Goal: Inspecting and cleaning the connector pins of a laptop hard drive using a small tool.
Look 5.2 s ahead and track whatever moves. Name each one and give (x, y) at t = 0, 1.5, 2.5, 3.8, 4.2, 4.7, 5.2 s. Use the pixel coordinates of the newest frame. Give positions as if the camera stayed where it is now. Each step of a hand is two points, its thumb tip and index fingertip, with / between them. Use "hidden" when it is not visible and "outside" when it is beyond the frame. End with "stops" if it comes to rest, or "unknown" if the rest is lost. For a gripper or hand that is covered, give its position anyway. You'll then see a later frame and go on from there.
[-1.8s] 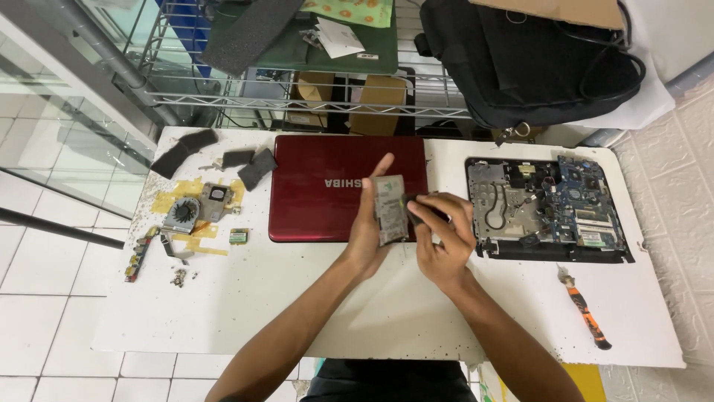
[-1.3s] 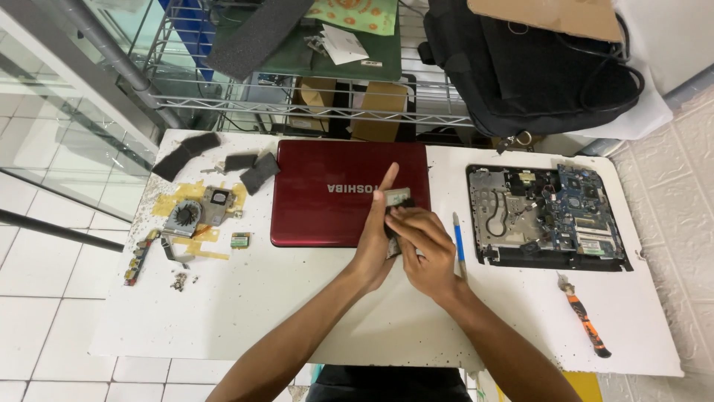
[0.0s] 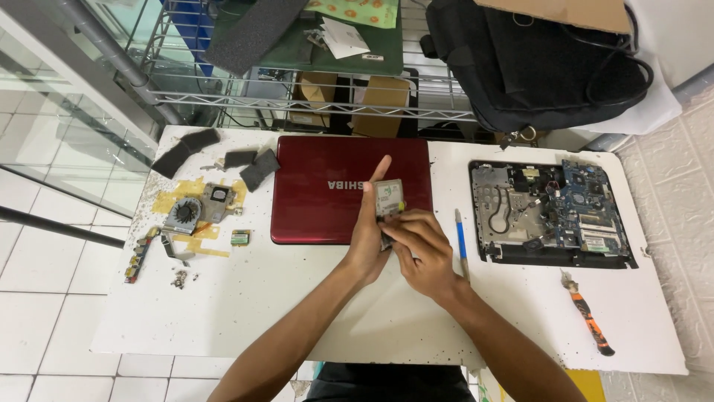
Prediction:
silver laptop hard drive: (390, 212) (403, 222) (385, 209) (373, 199) stops
small black foam piece: (386, 231) (411, 217) (390, 222) (380, 236) (382, 236) (382, 235) (389, 232)
left hand: (361, 177)/(386, 151) (368, 183)/(392, 160) (353, 182)/(376, 160) (338, 177)/(361, 151) stops
right hand: (393, 228)/(380, 225) (423, 219)/(401, 213) (394, 231)/(378, 230) (387, 238)/(373, 240) (390, 238)/(373, 239) (392, 234)/(376, 232) (397, 229)/(382, 227)

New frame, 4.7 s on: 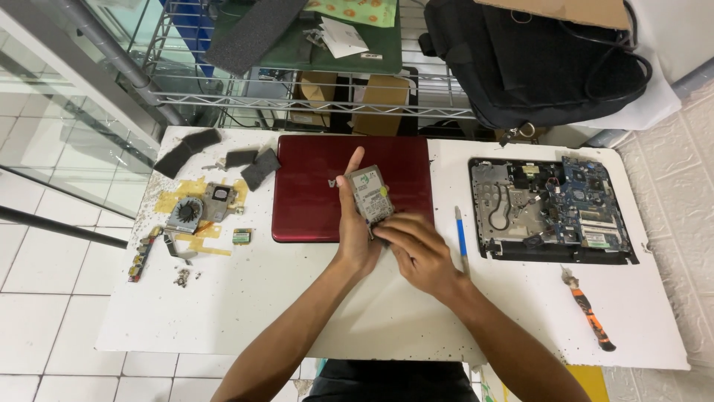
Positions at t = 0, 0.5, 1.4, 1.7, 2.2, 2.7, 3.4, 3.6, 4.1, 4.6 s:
silver laptop hard drive: (371, 198) (373, 200) (401, 225) (416, 236) (391, 214) (374, 199) (387, 211) (379, 205) (386, 210) (388, 210)
small black foam piece: (382, 232) (388, 229) (399, 213) (414, 203) (389, 213) (390, 215) (387, 229) (389, 219) (387, 225) (396, 216)
left hand: (337, 178)/(361, 149) (337, 178)/(359, 149) (364, 193)/(386, 167) (368, 199)/(392, 171) (351, 185)/(376, 159) (337, 172)/(363, 146) (353, 182)/(378, 154) (345, 181)/(372, 151) (355, 184)/(383, 156) (358, 186)/(384, 157)
right hand: (392, 231)/(376, 229) (397, 226)/(381, 224) (405, 209)/(391, 206) (426, 199)/(411, 193) (392, 223)/(379, 219) (399, 220)/(381, 217) (401, 219)/(383, 216) (404, 214)/(387, 211) (406, 213)/(389, 211) (415, 207)/(398, 204)

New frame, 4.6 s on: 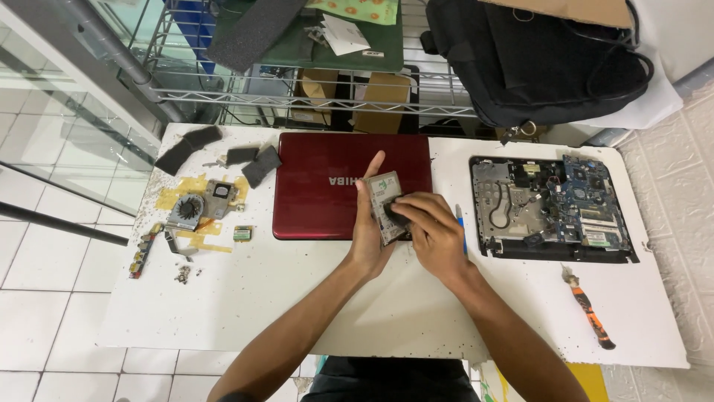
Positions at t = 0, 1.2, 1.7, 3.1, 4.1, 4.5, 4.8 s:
silver laptop hard drive: (387, 207) (408, 229) (408, 227) (364, 187) (402, 217) (402, 214) (410, 223)
small black foam piece: (396, 212) (410, 205) (415, 202) (384, 240) (399, 221) (397, 220) (409, 205)
left hand: (357, 183)/(384, 153) (380, 196)/(403, 171) (379, 195)/(403, 170) (323, 165)/(342, 134) (365, 178)/(391, 145) (370, 179)/(395, 150) (383, 188)/(406, 157)
right hand: (414, 203)/(397, 201) (422, 198)/(405, 196) (433, 195)/(414, 190) (395, 225)/(378, 231) (412, 213)/(394, 211) (410, 214)/(392, 207) (426, 201)/(406, 195)

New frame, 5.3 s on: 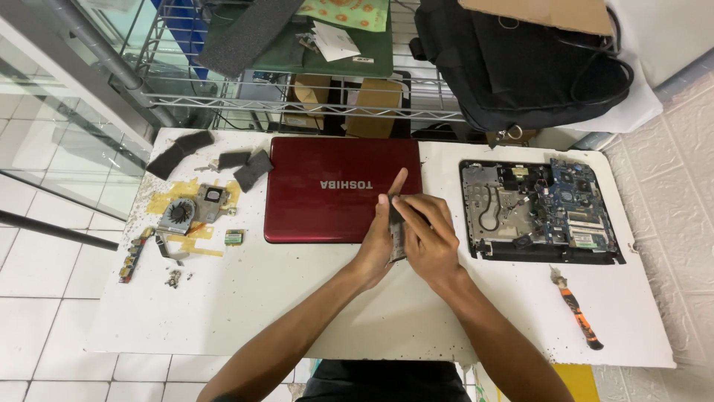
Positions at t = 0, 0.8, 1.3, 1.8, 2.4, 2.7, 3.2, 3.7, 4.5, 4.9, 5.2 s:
silver laptop hard drive: (399, 227) (394, 225) (388, 221) (359, 195) (358, 197) (364, 201) (359, 202) (367, 205) (397, 229) (379, 213) (361, 197)
small black foam piece: (396, 210) (397, 207) (385, 218) (366, 240) (383, 224) (373, 230) (390, 222) (382, 215) (398, 207) (374, 228) (363, 230)
left hand: (379, 196)/(399, 166) (380, 188)/(399, 161) (359, 180)/(386, 155) (328, 171)/(358, 146) (321, 169)/(352, 146) (327, 174)/(360, 152) (320, 172)/(352, 150) (330, 178)/(362, 153) (367, 191)/(392, 172) (352, 180)/(379, 162) (328, 172)/(355, 150)
right hand: (410, 205)/(394, 196) (411, 206)/(398, 195) (395, 216)/(379, 209) (374, 235)/(359, 232) (394, 220)/(377, 215) (383, 226)/(368, 222) (403, 218)/(389, 215) (396, 218)/(380, 207) (408, 206)/(396, 195) (385, 230)/(367, 223) (374, 232)/(354, 225)

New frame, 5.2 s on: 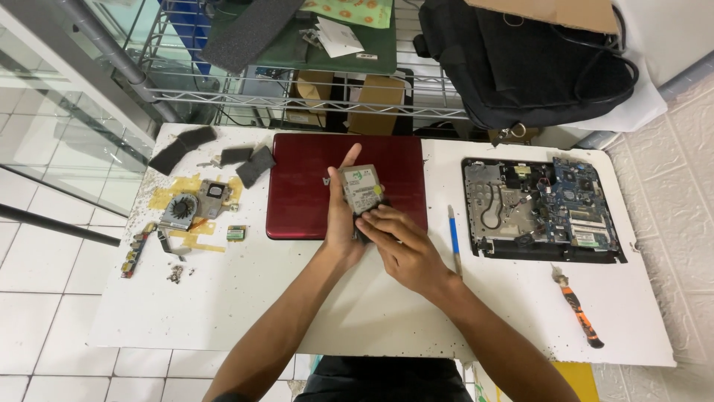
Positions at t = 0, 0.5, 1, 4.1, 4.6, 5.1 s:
silver laptop hard drive: (363, 193) (357, 195) (353, 194) (394, 221) (398, 229) (384, 215)
small black foam piece: (365, 226) (368, 223) (377, 223) (391, 210) (395, 203) (381, 211)
left hand: (331, 168)/(357, 146) (320, 168)/(350, 144) (313, 169)/(343, 141) (371, 185)/(406, 167) (378, 187)/(410, 172) (358, 181)/(384, 159)
right hand: (376, 229)/(356, 221) (376, 231)/(359, 221) (386, 222)/(370, 216) (390, 216)/(374, 209) (393, 214)/(376, 207) (390, 218)/(374, 213)

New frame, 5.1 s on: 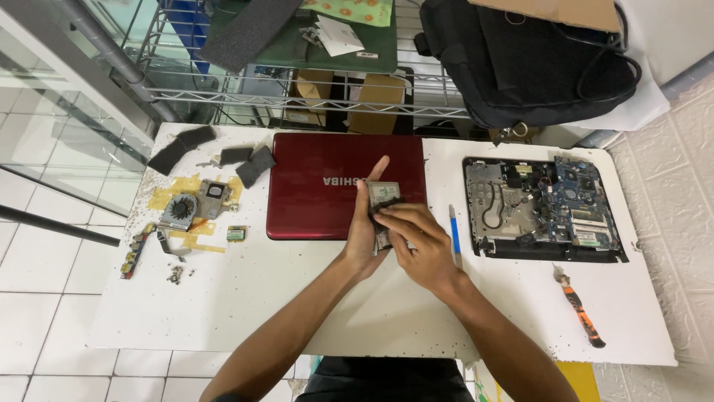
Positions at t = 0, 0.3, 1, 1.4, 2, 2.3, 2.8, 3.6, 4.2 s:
silver laptop hard drive: (386, 216) (378, 208) (369, 203) (377, 207) (400, 222) (399, 225) (376, 210) (364, 198) (362, 200)
small black foam piece: (383, 212) (378, 217) (373, 219) (382, 214) (401, 201) (398, 198) (377, 217) (371, 225) (377, 227)
left hand: (360, 181)/(386, 159) (350, 176)/(378, 155) (337, 173)/(367, 151) (344, 173)/(375, 154) (324, 162)/(347, 150) (334, 163)/(363, 146) (333, 170)/(366, 150) (330, 169)/(359, 145) (331, 171)/(358, 145)
right hand: (392, 219)/(376, 214) (386, 223)/(371, 221) (386, 221)/(368, 216) (391, 216)/(374, 208) (416, 198)/(400, 191) (409, 201)/(395, 192) (386, 224)/(369, 218) (382, 230)/(362, 226) (390, 224)/(372, 222)

